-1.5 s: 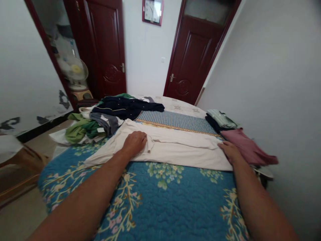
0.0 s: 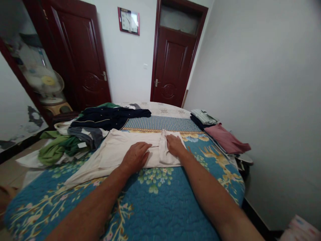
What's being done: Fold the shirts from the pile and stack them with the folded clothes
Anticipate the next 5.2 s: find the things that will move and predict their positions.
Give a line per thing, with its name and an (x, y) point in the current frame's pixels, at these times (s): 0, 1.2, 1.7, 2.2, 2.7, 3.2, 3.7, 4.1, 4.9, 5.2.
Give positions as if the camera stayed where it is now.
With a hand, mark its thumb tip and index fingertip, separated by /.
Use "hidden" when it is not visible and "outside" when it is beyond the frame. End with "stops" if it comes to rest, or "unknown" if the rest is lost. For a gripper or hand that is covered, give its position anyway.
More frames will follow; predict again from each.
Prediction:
left hand: (147, 153)/(152, 147) (168, 162)/(164, 164) (171, 159)/(171, 148) (169, 163)/(166, 151) (169, 163)/(165, 151) (169, 163)/(166, 151) (173, 173)/(178, 163) (169, 175)/(177, 169) (148, 155)/(148, 154) (125, 141)/(127, 142)
right hand: (168, 142)/(166, 137) (171, 139)/(169, 136) (165, 142)/(165, 137) (167, 135)/(171, 132) (171, 142)/(176, 136) (176, 158)/(180, 148) (180, 151)/(179, 146) (174, 137)/(177, 132) (183, 154)/(185, 146) (184, 147)/(184, 149)

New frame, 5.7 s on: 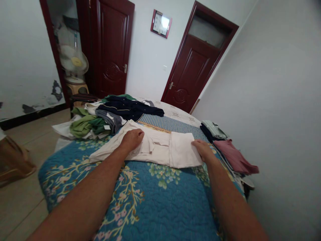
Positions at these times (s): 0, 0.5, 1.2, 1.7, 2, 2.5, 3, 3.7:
cream white T-shirt: (148, 147) (136, 144) (137, 143) (139, 142) stops
left hand: (144, 134)/(144, 137) (149, 132)/(148, 136) (149, 139)/(148, 131) (148, 142)/(151, 136) (148, 141)/(150, 137) (146, 142)/(149, 138) (147, 143)/(148, 139) (145, 143)/(146, 141)
right hand: (192, 144)/(191, 145) (161, 133)/(162, 135) (161, 149)/(160, 142) (158, 149)/(161, 141) (155, 151)/(160, 142) (160, 137)/(166, 134) (161, 134)/(166, 132) (156, 161)/(160, 150)

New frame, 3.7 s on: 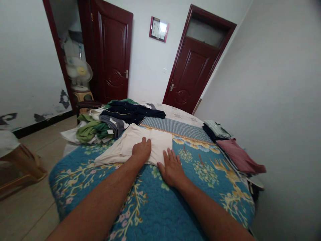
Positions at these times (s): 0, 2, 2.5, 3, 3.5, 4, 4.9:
cream white T-shirt: (141, 145) (142, 147) (142, 147) (158, 150) (175, 153) (171, 150) (160, 149)
left hand: (147, 146)/(149, 143) (144, 147)/(146, 144) (143, 146)/(145, 144) (141, 139)/(143, 137) (143, 142)/(146, 140) (150, 144)/(151, 142) (149, 144)/(153, 137)
right hand: (158, 163)/(163, 151) (169, 145)/(168, 146) (165, 141)/(163, 144) unknown

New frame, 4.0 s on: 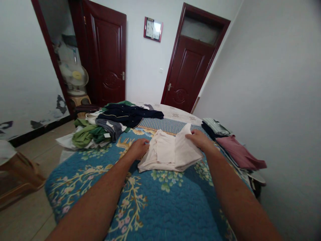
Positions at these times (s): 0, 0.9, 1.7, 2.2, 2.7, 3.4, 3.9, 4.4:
cream white T-shirt: (171, 150) (159, 150) stops
left hand: (148, 145)/(150, 143) (148, 146)/(152, 138) (148, 151)/(150, 142) (161, 151)/(166, 143) (159, 156)/(155, 144) (160, 156)/(155, 145) (159, 156)/(155, 145) (157, 154)/(155, 145)
right hand: (187, 136)/(188, 136) (164, 151)/(165, 144) (161, 153)/(164, 143) (162, 152)/(163, 143) (160, 143)/(164, 137) (162, 136)/(167, 132) (162, 146)/(167, 139) (162, 162)/(166, 150)

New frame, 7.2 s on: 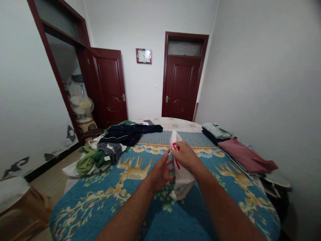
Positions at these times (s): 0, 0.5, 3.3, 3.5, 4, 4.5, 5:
cream white T-shirt: (181, 167) hidden (233, 127) (242, 125) (246, 145) (247, 146) (239, 146)
right hand: (173, 151)/(174, 153) (159, 171)/(163, 185) (238, 122)/(237, 118) (250, 125)/(252, 121) (259, 151)/(265, 148) (263, 154)/(266, 151) (247, 141)/(250, 133)

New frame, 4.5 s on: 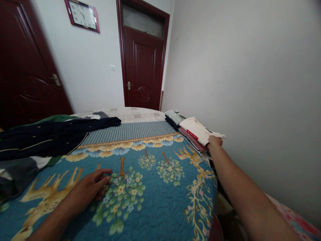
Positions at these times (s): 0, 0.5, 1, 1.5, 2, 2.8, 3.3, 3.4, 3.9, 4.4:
navy shirt with pale piping: (50, 136) (50, 136) (50, 136) (50, 136) (50, 136) (50, 136) (50, 136) (50, 136) (53, 137) (96, 156)
left hand: (115, 177)/(113, 172) (115, 177)/(114, 174) (115, 176)/(113, 175) (111, 181)/(115, 176) (111, 179)/(113, 175) (72, 165)/(77, 159) (6, 152)/outside (12, 151)/outside (18, 146)/(14, 143) (106, 160)/(110, 156)
right hand: (209, 135)/(211, 132) (200, 126)/(202, 118) unknown

